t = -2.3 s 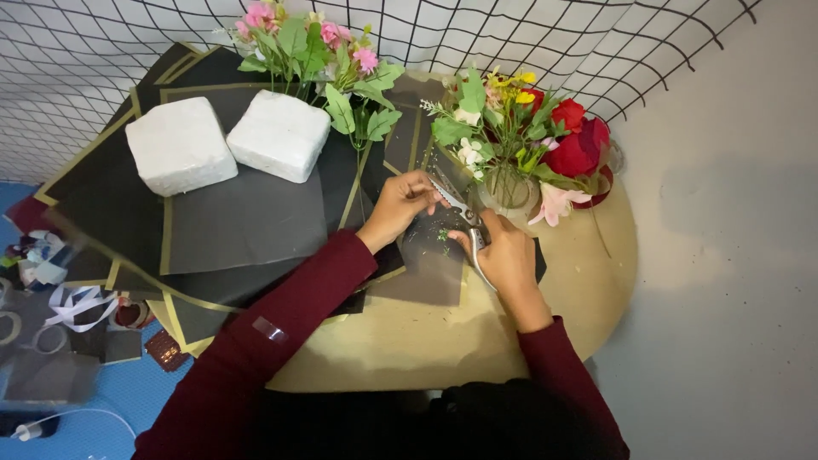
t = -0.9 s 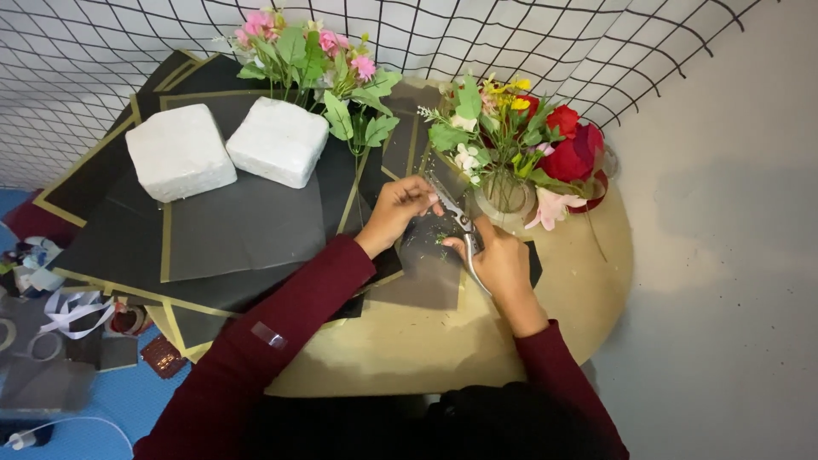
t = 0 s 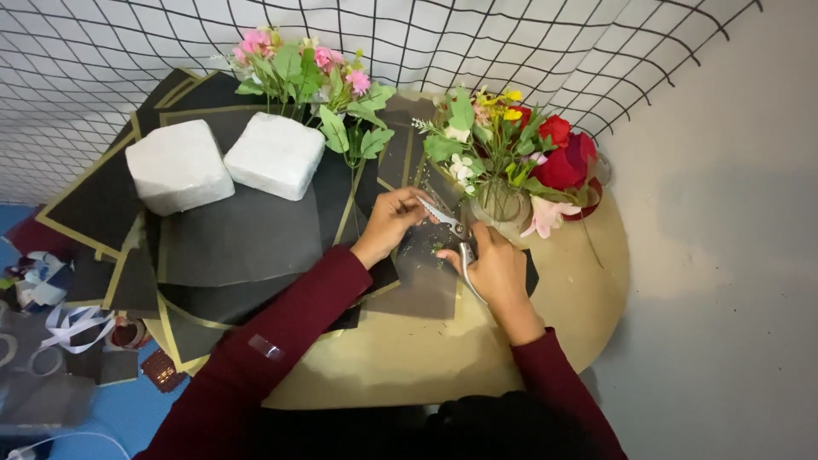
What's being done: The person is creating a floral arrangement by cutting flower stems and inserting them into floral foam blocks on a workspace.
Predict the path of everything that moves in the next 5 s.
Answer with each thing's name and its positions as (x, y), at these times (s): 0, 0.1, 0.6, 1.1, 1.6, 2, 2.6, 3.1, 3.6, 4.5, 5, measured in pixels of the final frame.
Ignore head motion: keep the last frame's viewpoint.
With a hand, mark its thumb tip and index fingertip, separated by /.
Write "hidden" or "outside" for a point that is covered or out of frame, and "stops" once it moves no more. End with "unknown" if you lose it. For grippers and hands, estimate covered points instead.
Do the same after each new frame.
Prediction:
silver scissors: (460, 233) (459, 233) (457, 232) (458, 232) (455, 231) (456, 233) (456, 232) (459, 230) (463, 252) (470, 309) (470, 309)
foam block with pink flowers: (275, 155) (275, 155) (275, 155) (275, 155) (275, 155) (275, 155) (275, 155) (275, 155) (275, 155) (342, 172) (374, 215)
green leafy sprig: (354, 138) (354, 138) (354, 138) (354, 138) (354, 138) (354, 138) (354, 138) (354, 138) (354, 138) (422, 136) (449, 125)
left hand: (430, 209)/(434, 204) (431, 209)/(433, 205) (435, 206)/(432, 213) (435, 206)/(430, 214) (431, 206)/(431, 211) (432, 208)/(429, 215) (428, 206)/(428, 212) (428, 205)/(431, 204) (369, 197)/(368, 188) (343, 183)/(307, 117) (385, 206)/(354, 143)
right hand: (441, 253)/(472, 234) (439, 252)/(471, 235) (441, 252)/(472, 238) (444, 248)/(472, 241) (441, 249)/(472, 238) (445, 247)/(472, 244) (444, 248)/(470, 241) (447, 243)/(472, 235) (459, 258)/(488, 233) (374, 238)/(399, 213) (393, 209)/(434, 195)

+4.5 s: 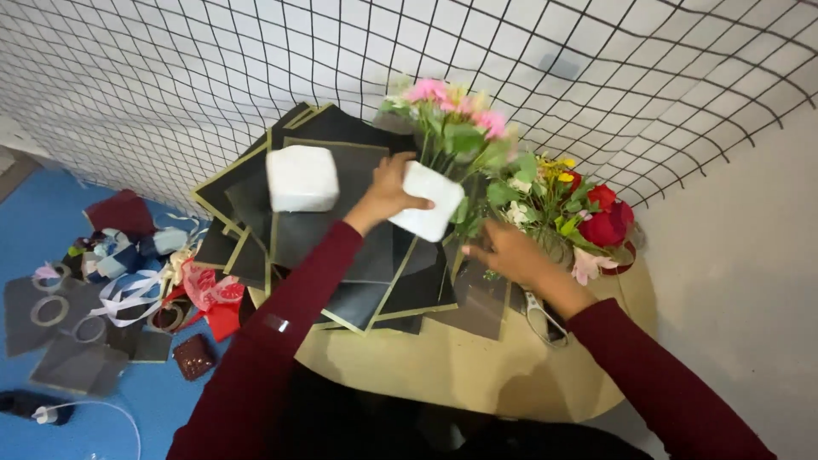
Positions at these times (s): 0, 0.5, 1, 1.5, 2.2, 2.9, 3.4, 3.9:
foam block with pink flowers: (427, 201) (450, 238) (467, 242) (466, 204) (407, 172) stops
plain white foam block: (302, 179) (302, 179) (302, 179) (302, 179) (440, 192) (510, 174) (568, 182) (572, 209)
translucent gray gold-edged sheet: (332, 220) (332, 220) (332, 220) (332, 220) (332, 220) (449, 154) (421, 196) (348, 205)
green leafy sprig: (505, 181) (529, 176) (549, 174) (549, 225) stops
left hand: (436, 207)/(414, 154) (466, 231)/(449, 179) (479, 211)/(465, 176) (482, 157)/(470, 144) (433, 199)/(407, 167) (503, 225)/(462, 161) (402, 230)/(394, 194) (407, 228)/(388, 191)
right hand: (463, 251)/(480, 237) (478, 233)/(503, 230) (473, 230)/(489, 217) (464, 187)/(483, 176) (458, 185)/(465, 186) (528, 175)/(548, 142) (589, 189)/(581, 175) (588, 209)/(591, 197)

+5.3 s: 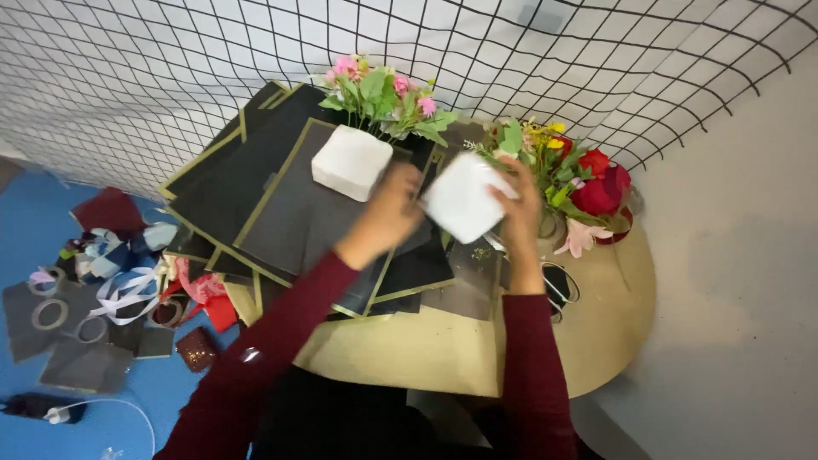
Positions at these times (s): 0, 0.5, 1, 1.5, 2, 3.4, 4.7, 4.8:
plain white foam block: (468, 197) (579, 187) (479, 196) (461, 203) stops
green leafy sprig: hidden (503, 163) (476, 160) stops
left hand: (423, 205)/(418, 177) (474, 194)/(469, 170) (457, 177)/(456, 157) (457, 217)/(454, 174) (447, 197)/(455, 175) (461, 222)/(451, 169) (457, 215)/(447, 182) (457, 215)/(446, 182)
right hand: (484, 193)/(502, 159) (606, 184)/(597, 171) (478, 205)/(492, 175) (474, 196)/(474, 181) (503, 181)/(484, 174) (492, 199)/(491, 174) (504, 192)/(482, 180) (503, 191)/(482, 180)

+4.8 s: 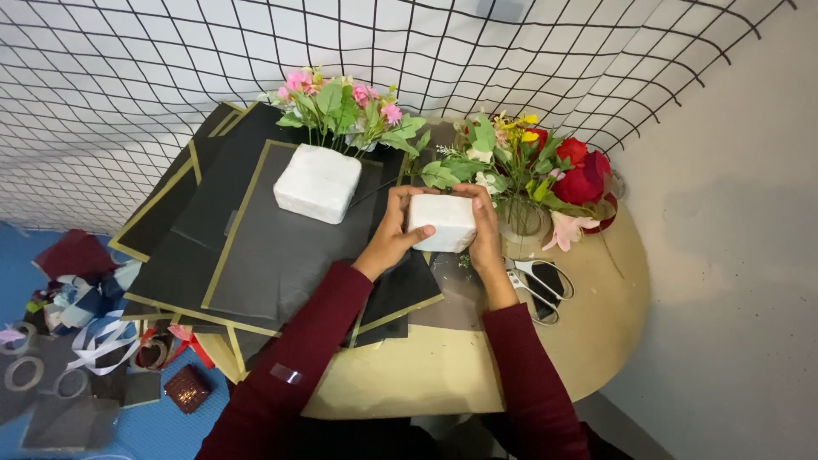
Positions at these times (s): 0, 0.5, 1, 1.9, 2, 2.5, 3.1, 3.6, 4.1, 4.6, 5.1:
cream flower stem with leaves: (479, 155) (479, 155) (479, 155) (510, 137) (536, 124) (538, 123) (514, 137) (522, 148) (525, 155) (530, 155) (538, 146)
right hand: (481, 197)/(457, 186) (478, 198)/(458, 187) (477, 197)/(456, 187) (515, 183)/(512, 185) (523, 179)/(517, 179) (506, 185)/(512, 164) (516, 188)/(504, 176) (526, 183)/(514, 176) (523, 180)/(509, 181) (526, 183)/(513, 179) (507, 195)/(504, 188)

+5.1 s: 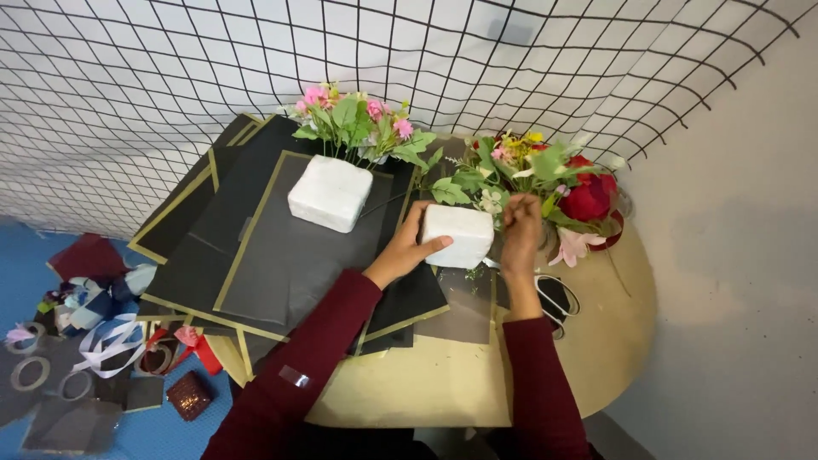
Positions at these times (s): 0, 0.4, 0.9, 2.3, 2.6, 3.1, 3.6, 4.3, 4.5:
cream flower stem with leaves: (547, 164) (498, 162) (619, 126) (553, 158) (550, 163) (528, 152) (525, 145) (613, 133) (527, 142)
left hand: (450, 243)/(440, 211) (452, 241)/(439, 208) (454, 248)/(458, 219) stops
right hand: (515, 211)/(513, 204) (503, 211)/(490, 209) (556, 194)/(540, 184) (489, 200)/(476, 200) (489, 200)/(479, 203) (470, 204)/(465, 207) (468, 208)/(466, 212) (518, 197)/(512, 196) (504, 218)/(501, 217)

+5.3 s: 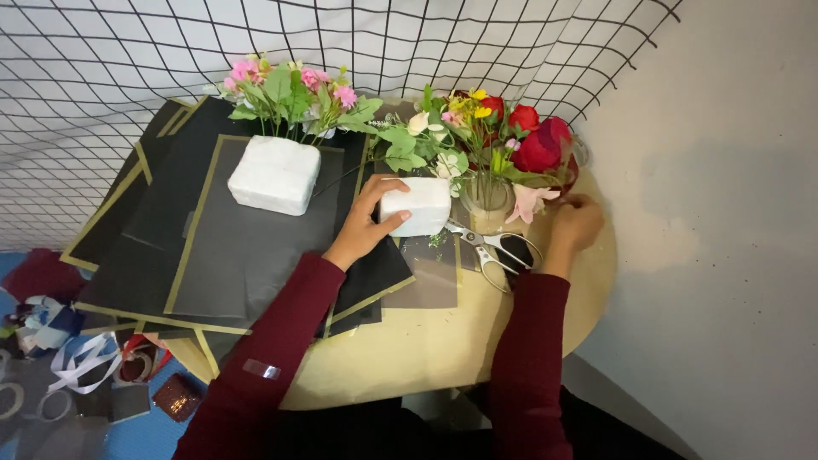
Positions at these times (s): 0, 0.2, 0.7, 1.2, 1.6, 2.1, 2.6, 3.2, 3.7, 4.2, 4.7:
plain white foam block: (415, 206) (415, 206) (411, 204) (401, 219) stops
large dark red rose: (543, 146) (544, 115) (530, 88) (465, 148) (461, 153) (454, 143) (464, 147) (449, 151) (454, 147) (446, 143) (434, 151)
left hand: (408, 211)/(408, 188) (408, 211)/(409, 189) (413, 211)/(406, 178) (480, 187)/(451, 98) (475, 175)/(462, 125) (467, 226)/(440, 90) (451, 154)/(459, 158) (473, 217)/(452, 91) (443, 149)/(438, 82) (433, 136)/(429, 141) (412, 156)/(425, 132)
right hand: (568, 206)/(567, 200) (577, 179)/(581, 175) (500, 164)/(505, 158) (448, 185)/(458, 172) (464, 183)/(466, 183) (464, 187)/(476, 196) (456, 179)/(456, 172) (469, 190)/(466, 190) (471, 191)/(467, 191) (469, 188)/(467, 186) (454, 177)/(458, 167)

